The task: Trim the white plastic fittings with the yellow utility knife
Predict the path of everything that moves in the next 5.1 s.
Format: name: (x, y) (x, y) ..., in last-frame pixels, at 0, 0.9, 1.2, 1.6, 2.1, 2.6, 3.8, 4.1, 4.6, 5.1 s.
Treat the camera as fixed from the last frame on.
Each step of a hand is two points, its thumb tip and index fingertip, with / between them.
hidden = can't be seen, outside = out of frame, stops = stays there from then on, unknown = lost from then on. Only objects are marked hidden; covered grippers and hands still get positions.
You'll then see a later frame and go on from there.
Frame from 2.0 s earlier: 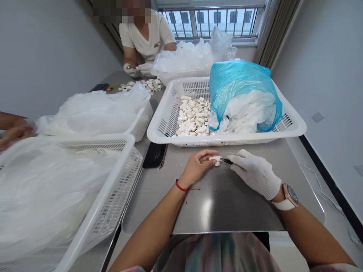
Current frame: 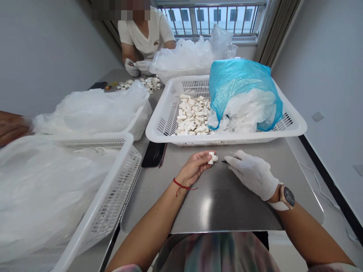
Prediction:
yellow utility knife: (226, 162) (227, 159) (227, 159) (228, 158) (228, 156) (226, 158) (227, 161) (227, 160) (233, 160) (227, 157)

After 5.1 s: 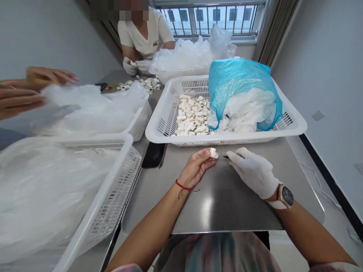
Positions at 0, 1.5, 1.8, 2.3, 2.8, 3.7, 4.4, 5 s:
yellow utility knife: (227, 157) (230, 156) (227, 160) (229, 156) (228, 159) (227, 161) (225, 161) (222, 163)
left hand: (213, 153)/(213, 151) (218, 158)/(216, 154) (217, 158)/(216, 154) (218, 158)/(216, 154) (217, 157)/(216, 152) (216, 155)/(214, 153) (216, 155)/(211, 159) (213, 154)/(207, 158)

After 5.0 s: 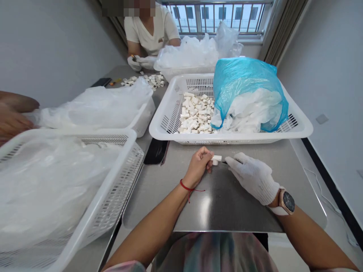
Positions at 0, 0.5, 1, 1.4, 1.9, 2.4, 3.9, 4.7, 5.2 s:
white plastic fitting: (216, 159) (213, 156) (217, 158) (220, 160) (226, 159) (230, 162) (227, 165) (227, 160) (232, 168)
yellow utility knife: (226, 163) (227, 162) (242, 155) (269, 172) stops
left hand: (215, 153)/(210, 157) (212, 150)/(205, 156) (217, 154)/(211, 159) (220, 157)/(214, 161) (226, 162)/(221, 162) (227, 171)/(231, 172) (230, 169)/(230, 166) (228, 165)/(225, 160) (232, 171)/(231, 167)
right hand: (233, 166)/(228, 161) (233, 166)/(231, 162) (246, 156)/(249, 160) (237, 161)/(231, 155) (231, 163)/(232, 168) (233, 160)/(240, 168) (233, 164)/(235, 170) (231, 162)/(231, 167) (234, 158)/(240, 164)

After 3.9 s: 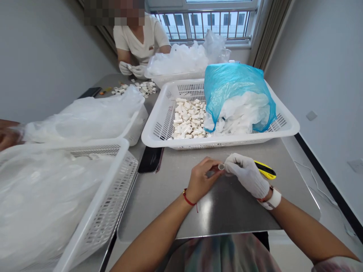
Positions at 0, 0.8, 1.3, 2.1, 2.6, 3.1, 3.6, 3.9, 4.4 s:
white plastic fitting: (222, 167) (221, 162) (227, 170) (223, 162) (226, 159) (226, 160) (252, 148) (224, 183) (234, 168)
small clear plastic bag: hidden hidden hidden hidden (237, 109) (219, 90) (202, 148) (217, 181) (225, 185)
left hand: (225, 171)/(225, 168) (222, 167)/(219, 163) (227, 173)/(226, 169) (214, 126)/(227, 123) (217, 120)/(217, 122) (198, 85)/(195, 83) (184, 159)/(180, 132) (212, 176)/(210, 162) (221, 185)/(215, 177)
right hand: (227, 165)/(230, 172) (225, 164)/(226, 169) (228, 160)/(234, 165) (223, 165)/(219, 165) (225, 162)/(221, 162) (225, 162)/(221, 160) (254, 153)/(247, 144) (225, 186)/(220, 184) (235, 172)/(230, 165)

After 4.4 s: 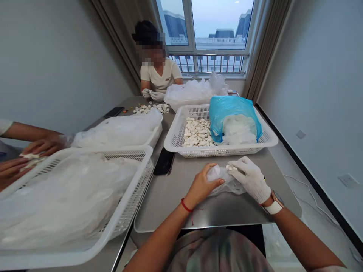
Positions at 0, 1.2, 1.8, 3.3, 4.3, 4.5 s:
small clear plastic bag: (223, 180) (238, 189) (299, 251) hidden hidden hidden
left hand: (221, 180)/(217, 175) (220, 185)/(226, 181) (294, 267)/(294, 235) (201, 140)/(202, 140) (223, 168)/(221, 162) (219, 167)/(220, 162)
right hand: (231, 169)/(228, 165) (242, 185)/(239, 175) (306, 254)/(299, 241) (224, 171)/(217, 168) (221, 168)/(220, 164) (221, 169)/(219, 164)

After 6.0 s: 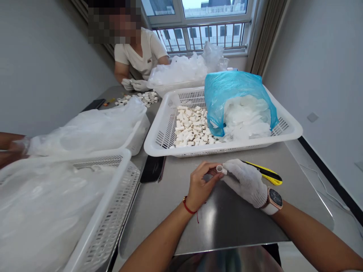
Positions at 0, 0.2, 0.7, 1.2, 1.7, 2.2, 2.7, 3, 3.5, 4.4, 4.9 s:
yellow utility knife: (265, 173) (265, 173) (265, 173) (265, 173) (265, 173) (265, 173) (265, 173) (265, 173) (265, 173) (265, 173) (247, 165)
left hand: (223, 173)/(223, 168) (223, 173)/(222, 168) (222, 175)/(223, 171) (221, 171)/(218, 167) (221, 171)/(217, 166) (220, 170)/(217, 166) (222, 168)/(219, 165) (223, 171)/(220, 165) (221, 169)/(225, 166) (224, 174)/(221, 172) (215, 163)/(220, 163)
right hand: (224, 175)/(221, 169) (224, 175)/(221, 170) (225, 174)/(221, 169) (224, 174)/(221, 168) (225, 174)/(222, 167) (224, 172)/(222, 166) (223, 174)/(223, 166) (225, 171)/(225, 166) (224, 173)/(223, 171) (228, 179)/(225, 170) (249, 171)/(248, 164)

